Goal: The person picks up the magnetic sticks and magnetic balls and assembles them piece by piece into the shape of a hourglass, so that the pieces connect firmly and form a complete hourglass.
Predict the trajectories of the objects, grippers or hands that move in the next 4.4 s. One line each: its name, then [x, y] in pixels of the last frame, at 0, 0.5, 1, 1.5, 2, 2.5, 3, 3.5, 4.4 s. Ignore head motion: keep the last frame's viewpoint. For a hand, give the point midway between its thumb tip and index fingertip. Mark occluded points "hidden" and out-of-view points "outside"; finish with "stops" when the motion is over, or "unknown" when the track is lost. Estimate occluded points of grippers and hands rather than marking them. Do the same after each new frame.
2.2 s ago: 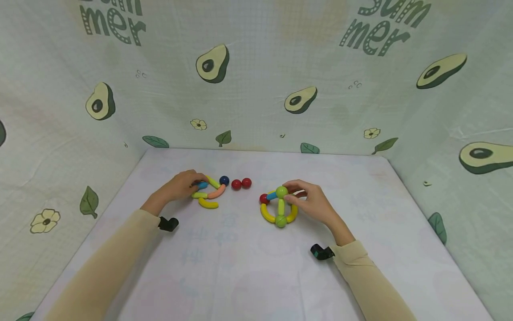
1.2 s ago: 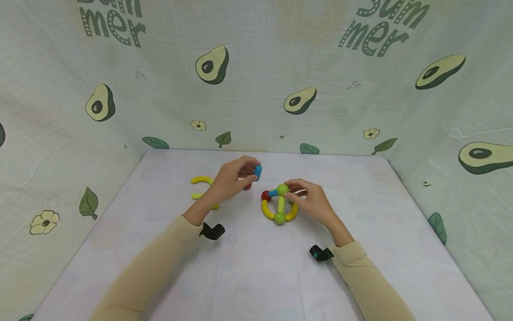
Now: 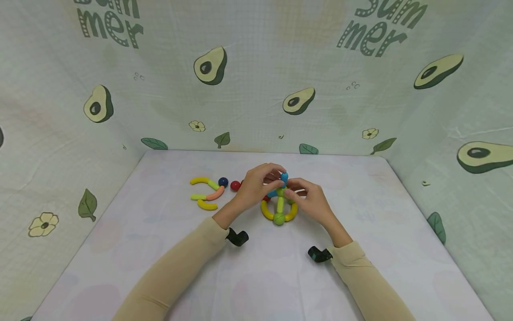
red magnetic ball: hidden hidden hidden [246, 184] [248, 185] [263, 173] [278, 169] [285, 170] [285, 170]
left hand: [286, 179] [286, 179] [259, 175] [251, 184] [250, 186] [265, 175] [280, 169] [287, 171] [281, 170]
right hand: [287, 189] [286, 187] [286, 188] [286, 188] [286, 188] [286, 188] [286, 188] [286, 188] [288, 172]

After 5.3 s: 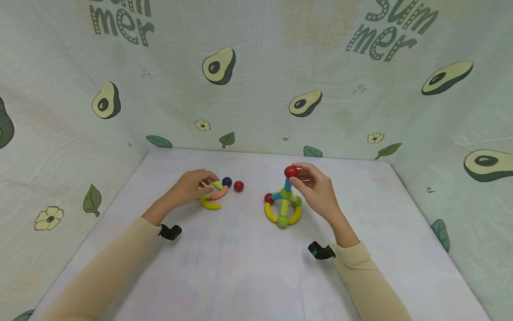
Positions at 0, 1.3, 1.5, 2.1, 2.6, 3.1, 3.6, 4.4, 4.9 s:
blue straight magnetic stick: [289, 184] [288, 184] [288, 184] [289, 184] [289, 184] [291, 182] [296, 184] stops
red magnetic ball: [291, 172] [291, 172] [291, 172] [291, 172] [291, 172] [296, 171] [305, 173] [311, 176] [311, 176]
light green straight magnetic stick: [205, 196] [199, 189] [203, 182] [230, 171] [222, 186] [229, 187] [235, 186] [277, 178] [290, 182]
left hand: [215, 188] [205, 191] [208, 183] [233, 171] [227, 186] [232, 189] [237, 184] [281, 175] [294, 180]
right hand: [294, 174] [294, 173] [294, 173] [294, 174] [294, 173] [300, 172] [307, 173] [313, 176] [314, 177]

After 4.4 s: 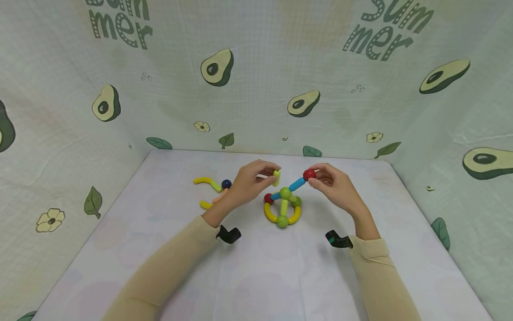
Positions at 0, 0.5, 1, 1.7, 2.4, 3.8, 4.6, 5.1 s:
light green straight magnetic stick: [276, 178] [288, 182] stops
red magnetic ball: [238, 187] [238, 187] [238, 187] [238, 187] [243, 188] [285, 170] [289, 171] [289, 171]
left hand: [279, 175] [292, 180] [292, 180] [255, 171] [245, 190] [288, 172] [293, 172] [289, 171]

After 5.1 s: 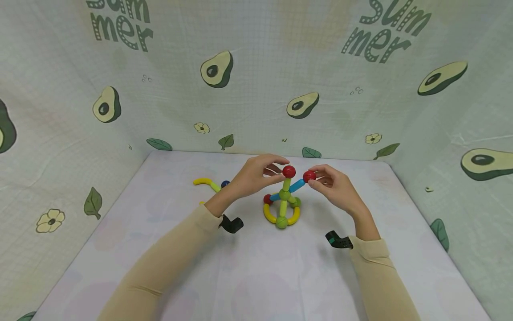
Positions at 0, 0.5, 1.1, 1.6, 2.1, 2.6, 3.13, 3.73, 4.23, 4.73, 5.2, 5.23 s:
yellow curved magnetic stick: [209, 207] [209, 207] [209, 207] [210, 207] [211, 209] [212, 209] [213, 209] [225, 196] [248, 171] [278, 155] [290, 150] [290, 149]
left hand: [288, 172] [250, 174] [218, 201] [214, 212] [213, 213] [214, 213] [213, 211] [224, 198] [250, 171] [280, 152] [293, 147] [294, 147]

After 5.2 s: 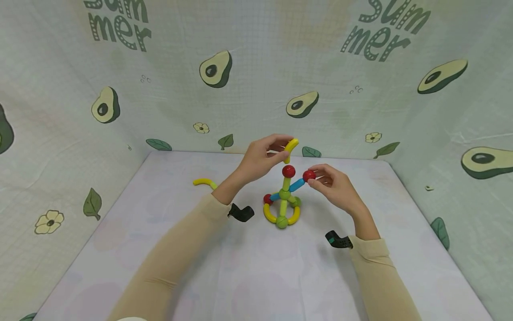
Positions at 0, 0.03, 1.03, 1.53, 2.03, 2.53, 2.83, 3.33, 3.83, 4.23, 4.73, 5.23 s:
red magnetic ball: [289, 171] [289, 171] [287, 171] [283, 171] [279, 171] [277, 171] [276, 171] [276, 172] [277, 169] [276, 166] stops
yellow curved magnetic stick: [289, 149] [289, 149] [292, 152] [289, 152] [292, 155] [292, 158] [293, 160] [294, 164] stops
left hand: [293, 146] [293, 147] [294, 153] [292, 153] [294, 156] [293, 158] [294, 160] [295, 164] [295, 162] [294, 166] stops

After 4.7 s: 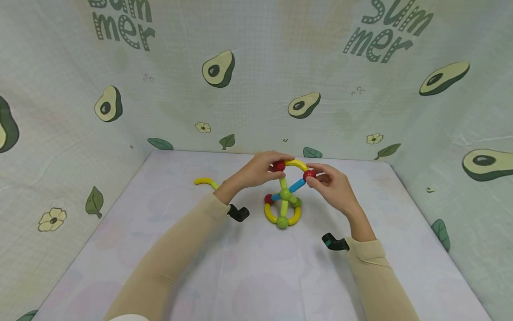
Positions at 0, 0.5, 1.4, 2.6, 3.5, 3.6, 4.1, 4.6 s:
left hand: [292, 168] [293, 167] [291, 167] [223, 186] [215, 189] [215, 190] [215, 192] [213, 182]

